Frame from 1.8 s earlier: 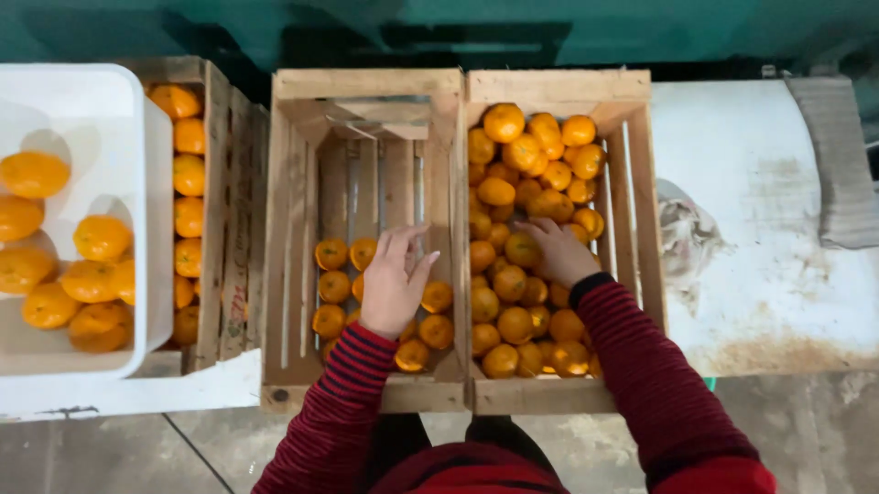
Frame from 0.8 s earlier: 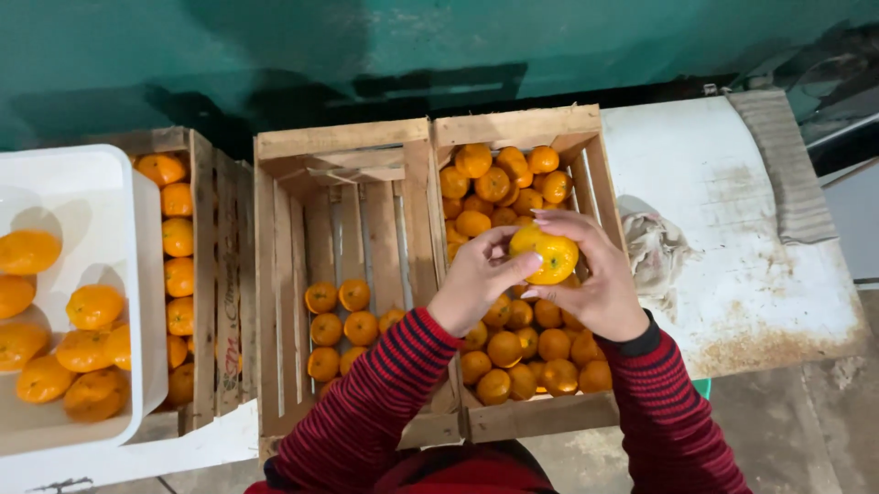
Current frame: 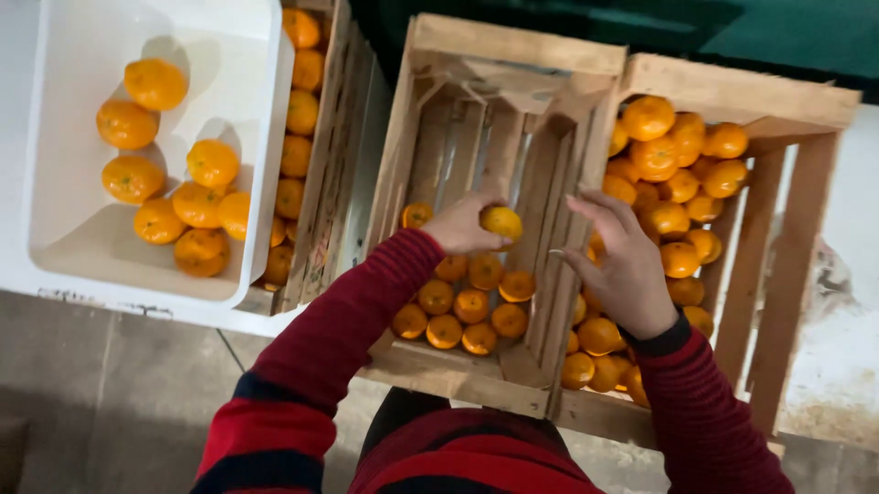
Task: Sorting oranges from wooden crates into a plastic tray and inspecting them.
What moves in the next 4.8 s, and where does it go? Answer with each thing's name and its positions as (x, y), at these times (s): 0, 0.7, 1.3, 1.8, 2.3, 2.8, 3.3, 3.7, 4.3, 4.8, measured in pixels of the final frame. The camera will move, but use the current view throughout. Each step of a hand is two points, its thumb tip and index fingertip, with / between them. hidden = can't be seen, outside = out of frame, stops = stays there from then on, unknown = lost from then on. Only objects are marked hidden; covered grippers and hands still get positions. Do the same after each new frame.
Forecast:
yellowish orange: (501, 222) (490, 239) (477, 229) stops
misshapen yellow orange: hidden hidden hidden (564, 215) (584, 212) (594, 183) (264, 157) (133, 185) (162, 159) (162, 159)
left hand: (508, 237)/(502, 199) (492, 244)/(491, 221) (556, 180)/(555, 141) (564, 196)/(566, 159) (565, 209)/(565, 169) (549, 195)/(550, 177) (191, 219)/(189, 194) (90, 246)/(76, 225) (321, 184)/(304, 151) (611, 221)/(615, 192)
right hand: (562, 256)/(571, 200) (658, 232)/(675, 198) (603, 250)/(620, 225) (555, 232)/(585, 220) (582, 224)/(607, 211) (614, 201)/(618, 181) (230, 182)/(239, 160) (105, 176)/(109, 158) (391, 149)/(378, 131) (693, 199)/(696, 183)

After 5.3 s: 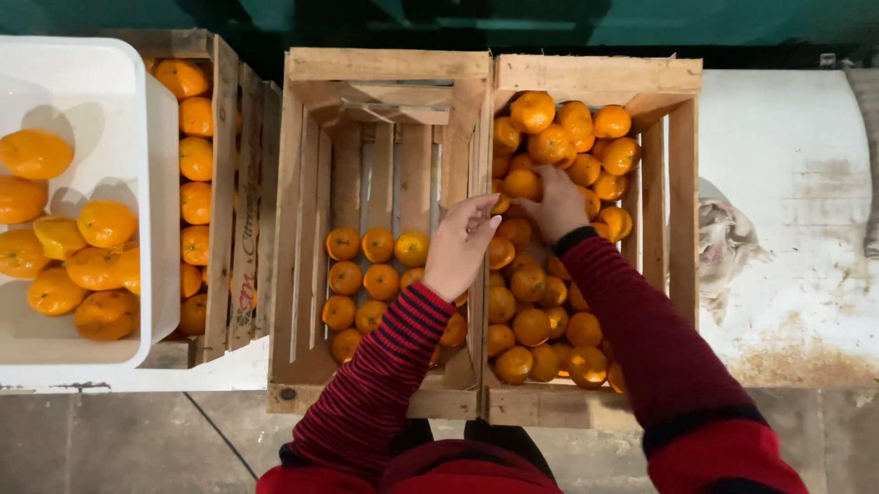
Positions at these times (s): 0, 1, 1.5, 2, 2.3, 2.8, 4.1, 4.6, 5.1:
orange: (522, 185) (499, 213) (495, 220) (489, 227) (483, 230) (437, 219) (455, 252) stops
orange: hidden (573, 194) (574, 192) (563, 199) (555, 214) (523, 202) (455, 210) (447, 220) (447, 220)
left hand: (497, 223)/(496, 198) (503, 221)/(499, 190) (508, 244)/(502, 184) (512, 269)/(494, 195) (503, 272)/(488, 197) (455, 248)/(442, 190) (425, 230)/(433, 207) (445, 238)/(443, 214) (442, 240)/(441, 219)
right hand: (518, 201)/(536, 169) (584, 188)/(607, 160) (555, 207)/(594, 177) (572, 212)/(566, 160) (536, 247)/(556, 182) (503, 241)/(521, 175) (452, 187)/(452, 185) (434, 181)/(419, 153) (528, 290)/(540, 253)

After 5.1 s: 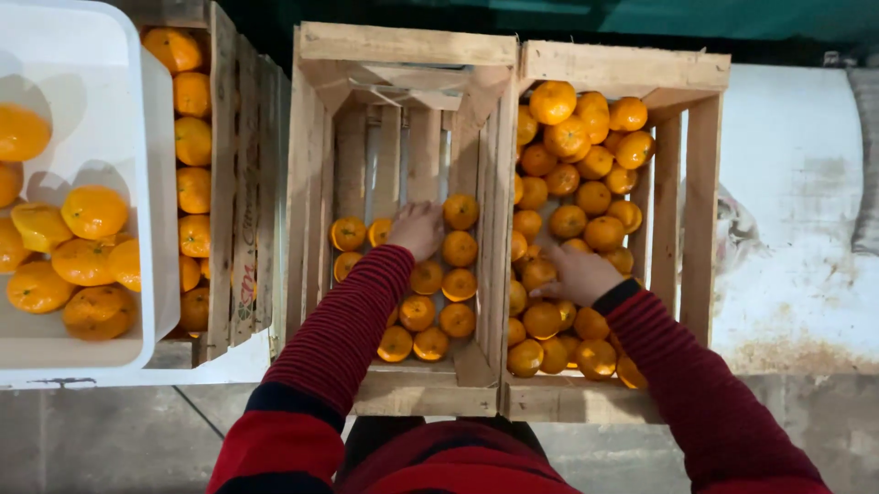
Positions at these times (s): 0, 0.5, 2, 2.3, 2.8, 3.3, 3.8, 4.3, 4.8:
orange: (540, 273) (587, 243) (542, 252) (525, 255) (534, 264) (406, 185) (391, 193) (388, 194) (385, 204)
orange: hidden hidden hidden (573, 217) (592, 263) (448, 187) (417, 197) stops
left hand: (443, 231)/(441, 209) (534, 217)/(524, 191) (546, 276)/(540, 200) (536, 284)/(525, 211) (538, 299)/(538, 221) (418, 207)/(405, 152) (395, 214)/(392, 170) (401, 205)/(382, 178) (505, 165)/(500, 137)
right hand: (535, 288)/(547, 249) (574, 278)/(590, 220) (509, 258)/(499, 239) (561, 243)/(572, 192) (556, 290)/(604, 228) (445, 217)/(444, 153) (423, 217)/(420, 176) (430, 198)/(423, 181) (582, 214)/(587, 196)

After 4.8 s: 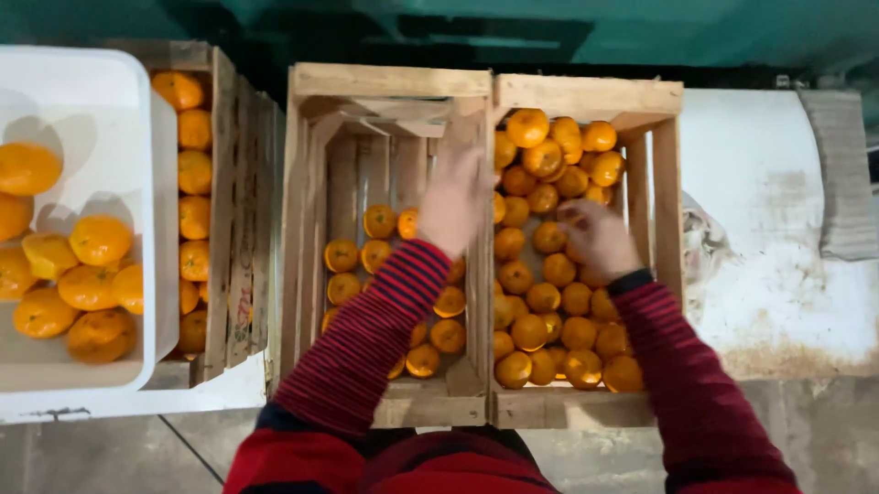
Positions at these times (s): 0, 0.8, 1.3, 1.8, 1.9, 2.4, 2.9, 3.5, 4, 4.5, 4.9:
orange: hidden (574, 220) (561, 239) (564, 237) (564, 238) (539, 219) (471, 201) (396, 173) (402, 181) (404, 188) hidden
orange: hidden hidden hidden (575, 243) (576, 241) (594, 212) (544, 186) (429, 185) (439, 195) stops
left hand: (487, 181)/(482, 156) (519, 222)/(514, 197) (553, 255)/(543, 215) (555, 247)/(552, 204) (551, 245)/(551, 202) (548, 245)/(529, 181) (492, 227)/(466, 156) (413, 197)/(401, 152) (415, 194)/(411, 164) (415, 200)/(410, 173) (431, 206)/(433, 176)
right hand: (561, 225)/(565, 208) (554, 253)/(574, 189) (547, 275)/(558, 215) (563, 260)/(587, 229) (564, 257)/(589, 228) (565, 237)/(603, 193) (540, 215)/(555, 150) (435, 169)/(434, 161) (435, 179)/(440, 176) (442, 167)/(409, 151) (561, 206)/(556, 186)

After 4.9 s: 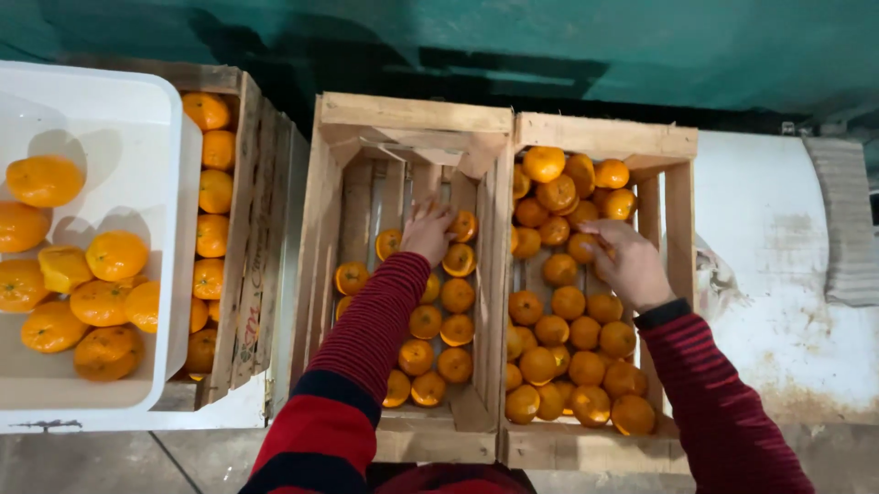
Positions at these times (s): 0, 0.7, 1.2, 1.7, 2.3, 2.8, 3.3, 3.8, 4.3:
orange: (463, 225) (463, 225) (464, 224) (572, 264) (621, 380) (611, 389) (582, 381) (577, 373) (555, 357)
left hand: (454, 236)/(457, 208) (457, 235)/(452, 209) (474, 241)/(456, 209) (578, 330)/(582, 262) (586, 483)/outside outside outside/(632, 476) outside/(619, 448) (579, 469)/(570, 393)
right hand: (591, 246)/(586, 226) (556, 278)/(574, 256) (561, 280)/(577, 257) (620, 302)/(598, 229) outside/(648, 353) (669, 475)/(617, 359) (636, 453)/(597, 338) (621, 446)/(583, 334) (601, 426)/(556, 331)

